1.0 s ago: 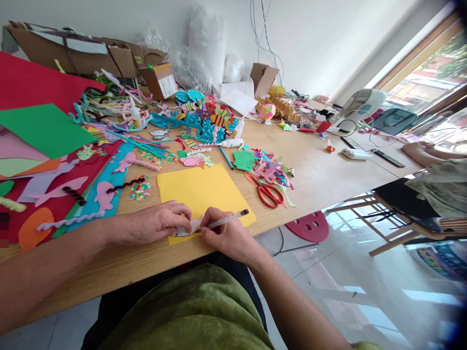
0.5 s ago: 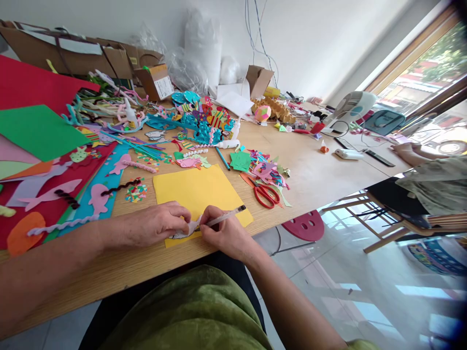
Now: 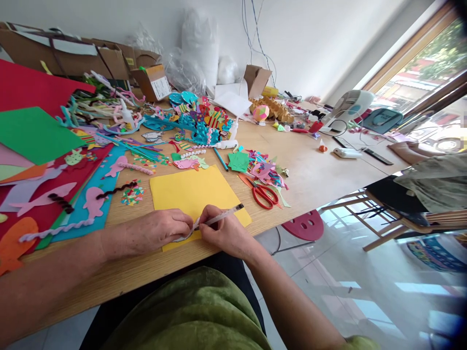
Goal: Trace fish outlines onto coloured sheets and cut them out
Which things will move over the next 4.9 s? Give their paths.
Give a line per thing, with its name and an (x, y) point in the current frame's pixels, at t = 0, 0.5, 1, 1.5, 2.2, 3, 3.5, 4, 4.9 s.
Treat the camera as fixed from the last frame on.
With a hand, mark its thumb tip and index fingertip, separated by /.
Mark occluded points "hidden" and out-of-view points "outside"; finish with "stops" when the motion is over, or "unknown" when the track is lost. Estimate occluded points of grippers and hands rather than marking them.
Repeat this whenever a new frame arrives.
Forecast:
clear pen with black cap: (221, 217) (223, 216) (223, 218) (226, 220) (232, 219) (232, 220) (224, 217) stops
left hand: (187, 230)/(189, 243) (186, 231)/(187, 243) (184, 231)/(192, 239) (178, 232)/(199, 234) (178, 231)/(201, 234) (177, 231)/(203, 233) (175, 233)/(199, 235) (178, 230)/(197, 234) (180, 229)/(200, 233)
right hand: (203, 228)/(202, 228) (204, 227)/(203, 227) (204, 227)/(204, 228) (208, 228)/(209, 229) (214, 228)/(215, 229) (214, 227)/(214, 229) (207, 223)/(207, 224) (207, 224)/(207, 225) (209, 219)/(209, 221)

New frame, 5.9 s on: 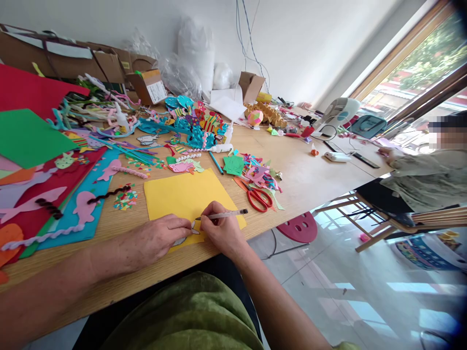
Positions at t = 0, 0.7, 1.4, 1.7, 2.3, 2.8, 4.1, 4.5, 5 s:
clear pen with black cap: (222, 215) (218, 216) (217, 216) (213, 219) (212, 219) (203, 218) (198, 218) (194, 219) (192, 218)
white paper fish template: (181, 238) (181, 238) (186, 233) (186, 233) (185, 232) (180, 234) (176, 236) (171, 236) (171, 237)
left hand: (173, 234)/(195, 239) (173, 234)/(193, 238) (177, 235)/(191, 240) (177, 237)/(191, 240) (166, 240)/(188, 242) (171, 239)/(188, 240) (155, 249)/(183, 243) (158, 249)/(183, 246) (152, 251)/(178, 246)
right hand: (205, 219)/(205, 221) (201, 222)/(201, 224) (201, 222)/(201, 224) (197, 226)/(196, 228) (196, 227)/(195, 228) (187, 227)/(186, 227) (183, 227)/(180, 228) (178, 228)/(176, 230) (177, 228)/(174, 229)

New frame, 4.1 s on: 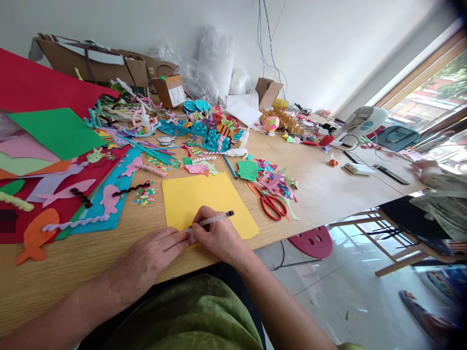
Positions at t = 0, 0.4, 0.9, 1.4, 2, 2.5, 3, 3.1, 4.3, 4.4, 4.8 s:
clear pen with black cap: (212, 220) (208, 220) (206, 219) (207, 219) (206, 220) (204, 222) (202, 222) (202, 222) (235, 232) (231, 237) (223, 240)
white paper fish template: (190, 235) (186, 235) (185, 235) (186, 236) (185, 237) (180, 238) (177, 239) (177, 239) (191, 235) stops
left hand: (170, 246)/(196, 243) (173, 246)/(196, 246) (167, 247)/(191, 245) (167, 248)/(190, 245) (166, 247)/(191, 246) (165, 248)/(184, 245) (165, 249)/(183, 249) (166, 249)/(181, 251) (162, 243)/(185, 243) (163, 242)/(184, 242) (175, 241)/(187, 233)
right hand: (197, 227)/(194, 228) (193, 228)/(190, 229) (191, 228)/(189, 229) (191, 228)/(189, 229) (190, 229)/(188, 230) (187, 232)/(184, 233) (182, 234)/(181, 236) (182, 235)/(181, 237) (210, 222)/(204, 221) (209, 227)/(202, 222) (208, 233)/(197, 226)

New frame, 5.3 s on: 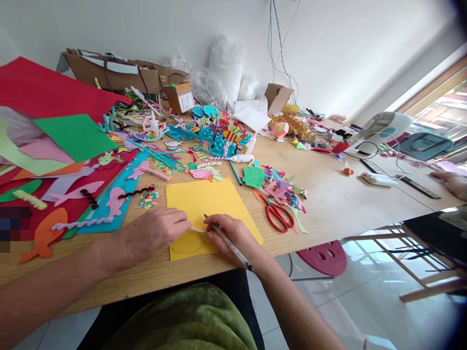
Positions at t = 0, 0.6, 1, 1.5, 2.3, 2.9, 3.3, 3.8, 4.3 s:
clear pen with black cap: (228, 243) (246, 224) (244, 219) (230, 249) (214, 252) (216, 255) (217, 258) (215, 253) (216, 253)
white paper fish template: (198, 229) (217, 205) (221, 205) stops
left hand: (178, 225)/(185, 232) (202, 203)/(208, 205) (176, 214)/(185, 219) (172, 225)/(179, 231) (178, 231)/(182, 236) stops
right hand: (210, 233)/(204, 225) (227, 209)/(224, 201) (232, 207)/(227, 202) (207, 238)/(201, 236) (193, 243)/(190, 246) (196, 250)/(193, 252) (196, 256)/(193, 258) (194, 244)/(192, 246) (195, 247)/(192, 250)

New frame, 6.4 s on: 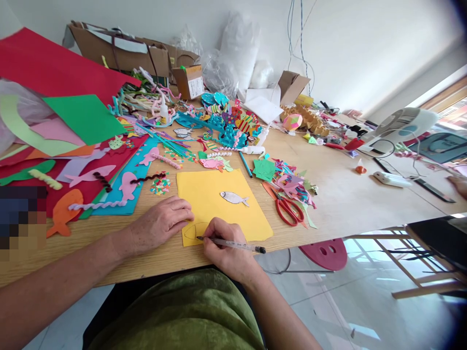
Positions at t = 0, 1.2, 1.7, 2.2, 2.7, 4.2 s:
left hand: (189, 219)/(194, 223) (190, 219)/(194, 223) (190, 219)/(194, 222) (190, 219)/(194, 223) (190, 219)/(194, 224) (184, 235)/(193, 223)
right hand: (208, 241)/(207, 243) (206, 232)/(202, 234) (206, 231)/(201, 233) (208, 234)/(205, 236) (210, 238)/(207, 241) (204, 239)/(200, 242)

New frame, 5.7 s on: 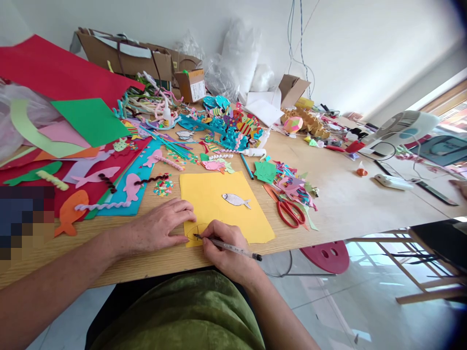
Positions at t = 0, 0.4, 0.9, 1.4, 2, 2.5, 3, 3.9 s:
clear pen with black cap: (228, 246) (227, 246) (228, 245) (228, 245) (227, 246) (228, 246) (227, 246) (247, 251)
right hand: (207, 241)/(204, 243) (207, 240)/(204, 243) (207, 240)/(204, 243) (207, 240)/(204, 244) (207, 240)/(204, 243) (207, 240)/(204, 244) (207, 240)/(204, 244) (220, 238)/(217, 240)

